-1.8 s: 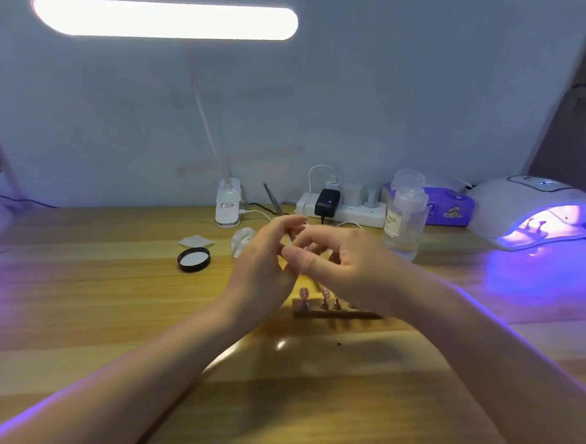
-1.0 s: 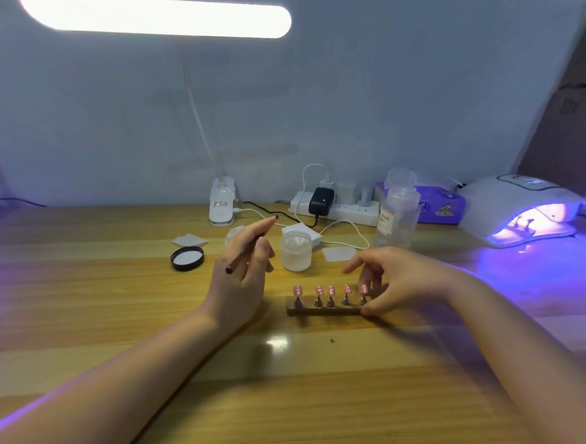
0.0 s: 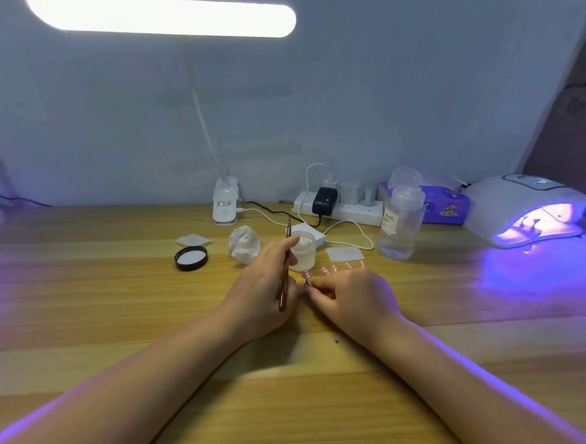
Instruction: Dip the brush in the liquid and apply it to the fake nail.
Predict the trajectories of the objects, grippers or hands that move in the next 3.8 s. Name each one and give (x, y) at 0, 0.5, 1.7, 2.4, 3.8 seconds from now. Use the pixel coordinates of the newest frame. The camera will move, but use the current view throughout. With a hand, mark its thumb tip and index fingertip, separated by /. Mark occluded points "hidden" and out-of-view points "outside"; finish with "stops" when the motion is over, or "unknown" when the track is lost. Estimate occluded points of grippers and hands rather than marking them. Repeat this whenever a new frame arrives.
brown-handled nail brush: (286, 264) (284, 261) (263, 204) (291, 214) (257, 269)
wooden nail display stand: (335, 279) hidden (310, 279) stops
pink fake nail on metal peg: (306, 279) (307, 280) (316, 277) (309, 274) (315, 266)
left hand: (293, 275)/(301, 232) (297, 266)/(297, 230) (274, 204)/(279, 210) (298, 216)/(297, 227) (278, 260)/(281, 256)
right hand: (304, 282)/(304, 276) (302, 281)/(304, 282) (318, 282)/(315, 282) (306, 280)/(307, 279) (312, 274)/(312, 268)

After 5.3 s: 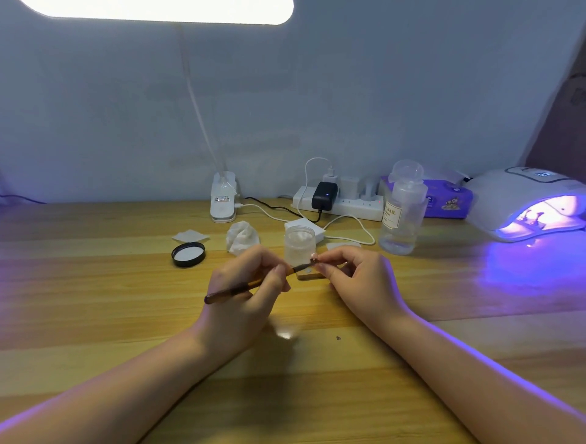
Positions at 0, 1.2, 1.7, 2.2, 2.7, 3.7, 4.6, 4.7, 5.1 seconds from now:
brown-handled nail brush: (259, 282) (255, 270) (258, 281) (257, 282) (254, 283) (256, 285) (260, 289) (257, 292) (260, 283)
left hand: (283, 267)/(290, 272) (286, 255)/(283, 259) (282, 264)/(293, 270) (281, 265)/(291, 269) (278, 266)/(290, 273) (283, 269)/(289, 273) (288, 272)/(295, 275) (284, 273)/(292, 277) (287, 266)/(294, 267)

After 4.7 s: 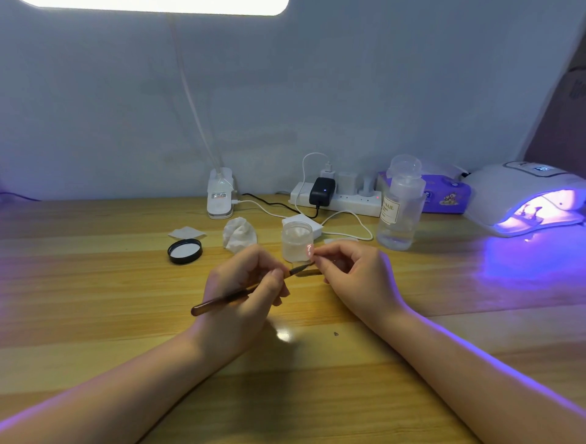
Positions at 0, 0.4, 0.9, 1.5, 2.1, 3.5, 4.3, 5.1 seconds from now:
brown-handled nail brush: (253, 288) (256, 280) (255, 281) (257, 280) (258, 287) (283, 260) (268, 263) (260, 270)
left hand: (281, 270)/(288, 273) (283, 262)/(291, 263) (281, 258)/(289, 259) (284, 261)/(291, 259) (286, 270)/(297, 268) (308, 283)/(303, 237) (293, 270)/(288, 242) (283, 258)/(286, 253)
right hand: (316, 258)/(311, 249) (313, 258)/(309, 251) (314, 257)/(309, 250) (314, 258)/(310, 251) (315, 258)/(312, 250) (309, 256)/(312, 257) (318, 266)/(329, 279) (322, 256)/(321, 262)

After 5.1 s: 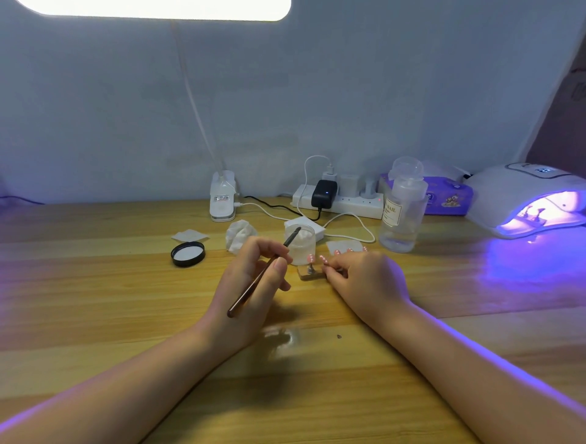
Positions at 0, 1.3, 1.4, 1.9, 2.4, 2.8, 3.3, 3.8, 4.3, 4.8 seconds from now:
brown-handled nail brush: (264, 272) (269, 285) (269, 285) (270, 283) (262, 276) (257, 277) (260, 276) (262, 280) (261, 288) (259, 288)
pink fake nail on metal peg: (324, 262) (318, 254) stops
left hand: (286, 261)/(289, 255) (292, 269)/(301, 258) (290, 268)/(302, 260) (290, 267)/(301, 259) (281, 261)/(292, 258) (276, 261)/(290, 262) (280, 260)/(290, 258) (282, 263)/(293, 258) (281, 271)/(298, 267) (279, 271)/(298, 268)
right hand: (325, 259)/(324, 264) (322, 258)/(314, 251) stops

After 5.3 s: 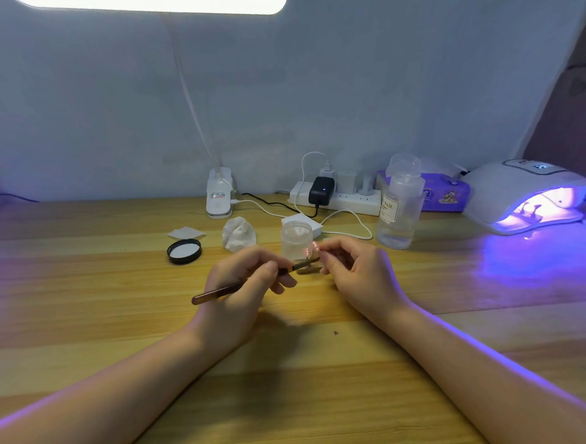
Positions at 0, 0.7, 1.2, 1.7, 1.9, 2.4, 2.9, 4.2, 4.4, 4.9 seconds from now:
brown-handled nail brush: (255, 280) (260, 274) (259, 274) (259, 273) (256, 271) (261, 280) (262, 282) (262, 285) (268, 283) (263, 277)
left hand: (276, 262)/(292, 264) (280, 258)/(293, 250) (277, 257)/(290, 254) (274, 253)/(289, 252) (271, 251)/(286, 248) (280, 261)/(298, 257) (285, 265)/(300, 262) (283, 266)/(297, 260) (289, 268)/(304, 261) (284, 262)/(300, 257)

